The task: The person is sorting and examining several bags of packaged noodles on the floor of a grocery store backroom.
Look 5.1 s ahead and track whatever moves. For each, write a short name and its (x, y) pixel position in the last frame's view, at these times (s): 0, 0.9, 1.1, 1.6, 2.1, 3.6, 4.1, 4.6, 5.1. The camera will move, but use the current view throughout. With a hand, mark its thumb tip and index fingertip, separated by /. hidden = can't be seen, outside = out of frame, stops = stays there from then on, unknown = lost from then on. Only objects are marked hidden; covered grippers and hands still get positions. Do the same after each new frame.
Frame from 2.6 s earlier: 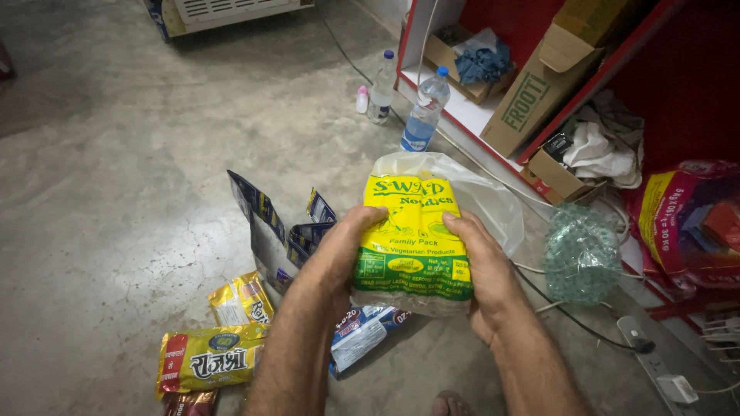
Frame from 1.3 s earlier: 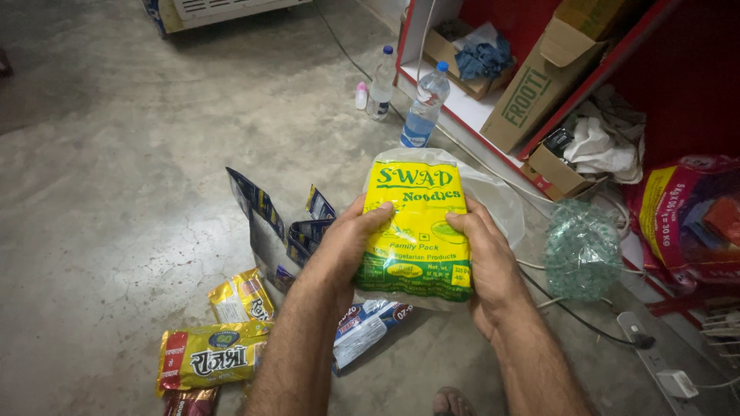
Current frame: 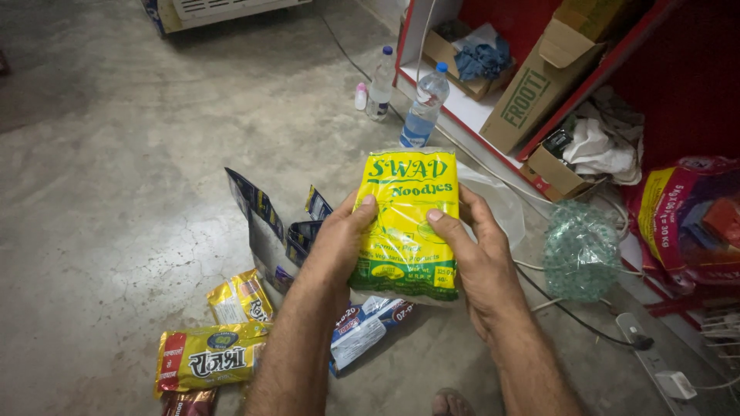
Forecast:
yellow SWAD noodle packet: (407, 224) (405, 224) (405, 224) (412, 226) (408, 231) (413, 237) (410, 243) stops
left hand: (372, 199)/(391, 190) (371, 199)/(388, 190) (373, 198)/(390, 190) (381, 204)/(385, 178) (377, 192)/(389, 192) (375, 195)/(389, 199) (374, 194)/(390, 200) (377, 191)/(394, 203) (388, 194)/(395, 192)
right hand: (435, 215)/(442, 185) (447, 204)/(439, 187) (445, 203)/(437, 187) (431, 218)/(449, 186) (428, 228)/(442, 190) (445, 202)/(447, 191) (442, 211)/(463, 184) (447, 209)/(440, 194) (445, 206)/(439, 198)

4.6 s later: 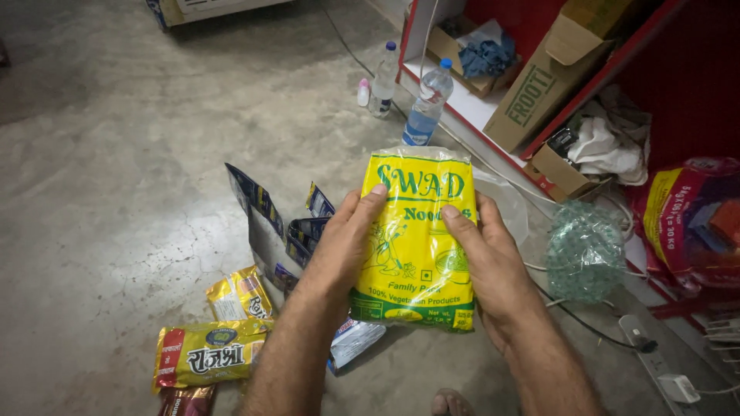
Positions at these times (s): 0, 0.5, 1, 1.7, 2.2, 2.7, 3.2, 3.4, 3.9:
yellow SWAD noodle packet: (415, 240) (417, 244) (419, 246) (421, 247) (416, 251) (431, 259) (429, 279) (426, 280) (421, 291)
left hand: (379, 191)/(396, 203) (390, 194)/(397, 192) (386, 194)/(399, 191) (399, 204)/(387, 189) (409, 210)/(361, 190) (385, 201)/(397, 224) (415, 237)/(387, 210) (419, 234)/(385, 211) (420, 234)/(378, 231)
right hand: (451, 210)/(444, 195) (448, 207)/(442, 198) (454, 206)/(442, 198) (453, 206)/(441, 199) (422, 224)/(452, 186) (435, 219)/(456, 195) (471, 214)/(457, 208) (478, 213)/(456, 213) (450, 221)/(455, 220)

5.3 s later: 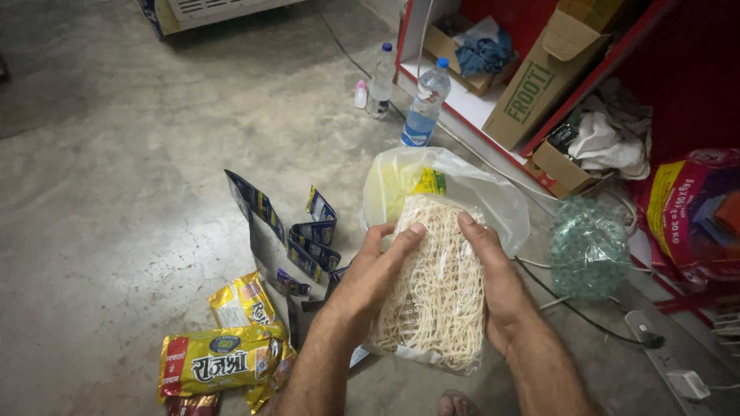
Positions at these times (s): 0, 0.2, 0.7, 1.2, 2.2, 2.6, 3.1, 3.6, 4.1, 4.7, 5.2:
left hand: (418, 225)/(401, 231) (395, 220)/(408, 231) (405, 254)/(425, 231) (405, 255)/(413, 229) (416, 246)/(400, 230) (411, 245)/(402, 232) (413, 241)/(400, 235) (404, 236)/(402, 231) (401, 231)/(386, 232) (384, 218)/(398, 228) (381, 222)/(388, 237)
right hand: (465, 216)/(440, 224) (460, 217)/(458, 224) (470, 218)/(474, 219) (469, 221)/(473, 218) (466, 221)/(468, 218) (445, 244)/(463, 217) (464, 229)/(463, 217) (480, 216)/(441, 221) (470, 215)/(458, 223) (477, 218)/(447, 218) (473, 218)/(453, 216)

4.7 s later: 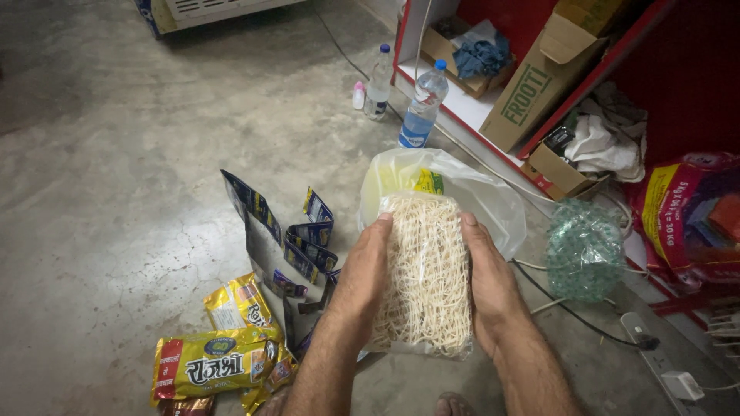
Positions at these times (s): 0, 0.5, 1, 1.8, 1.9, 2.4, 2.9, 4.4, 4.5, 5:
yellow SWAD noodle packet: (422, 274) (421, 274) (419, 277) (415, 267) (415, 267) (412, 266) (412, 265) (422, 252) (422, 251) (408, 246)
left hand: (380, 218)/(394, 228) (377, 223)/(384, 237) (378, 226)/(386, 249) (444, 247)/(353, 208) (446, 251)/(352, 208) (439, 254)/(350, 202) (436, 258)/(346, 202) (409, 226)/(346, 209) (407, 217)/(350, 204) (374, 214)/(400, 221)
right hand: (473, 219)/(443, 219) (469, 218)/(449, 216) (460, 225)/(445, 216) (458, 238)/(456, 211) (448, 233)/(455, 209) (451, 228)/(453, 207) (452, 224)/(450, 206) (466, 205)/(434, 221) (466, 214)/(426, 222) (438, 237)/(426, 212)

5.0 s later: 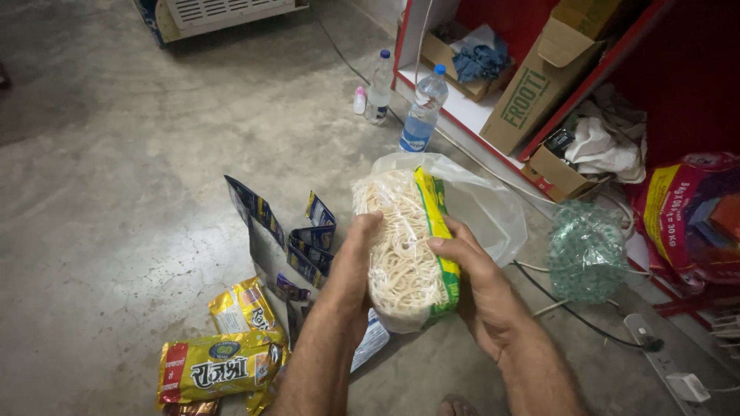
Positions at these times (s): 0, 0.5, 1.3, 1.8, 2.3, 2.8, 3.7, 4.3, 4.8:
yellow SWAD noodle packet: (407, 248) (406, 244) (428, 241) (425, 237) (421, 233) (424, 227) (440, 233) (467, 311) (455, 302)
left hand: (373, 217)/(400, 224) (392, 216)/(389, 211) (400, 225)/(381, 210) (388, 217)/(393, 207) (386, 220)/(396, 203) (380, 206)/(399, 196) (387, 219)/(418, 198) (422, 308)/(419, 245) (401, 296)/(430, 251)
right hand: (436, 239)/(425, 214) (427, 233)/(443, 212) (456, 222)/(441, 215) (449, 227)/(446, 202) (466, 212)/(434, 218) (465, 219)/(444, 198) (488, 218)/(470, 201) (524, 314)/(509, 274) (515, 303)/(513, 257)

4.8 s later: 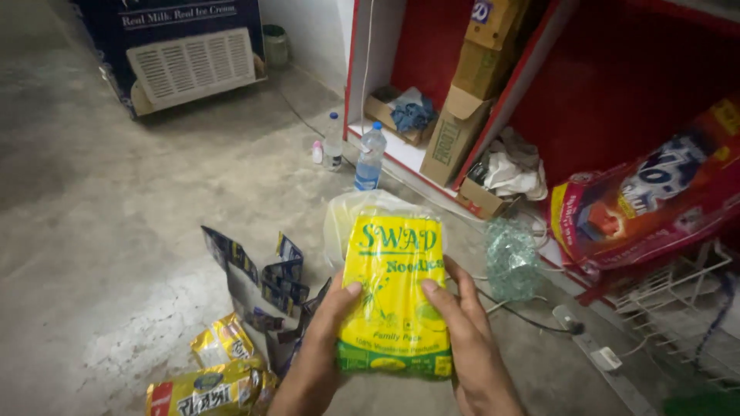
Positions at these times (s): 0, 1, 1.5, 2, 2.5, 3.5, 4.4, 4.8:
yellow SWAD noodle packet: (394, 292) (398, 289) (399, 287) (405, 290) (408, 291) (413, 282) (403, 273) (397, 261)
left hand: (353, 287)/(374, 259) (348, 271)/(373, 257) (353, 269)/(372, 252) (358, 274)/(372, 252) (363, 276)/(372, 254) (366, 273)/(386, 261) (361, 267)/(387, 259) (355, 250)/(386, 261)
right hand: (432, 286)/(435, 259) (431, 285)/(421, 266) (432, 288)/(422, 271) (432, 290)/(423, 275) (432, 290)/(424, 275) (429, 285)/(433, 263) (419, 278)/(423, 254) (409, 266)/(417, 245)

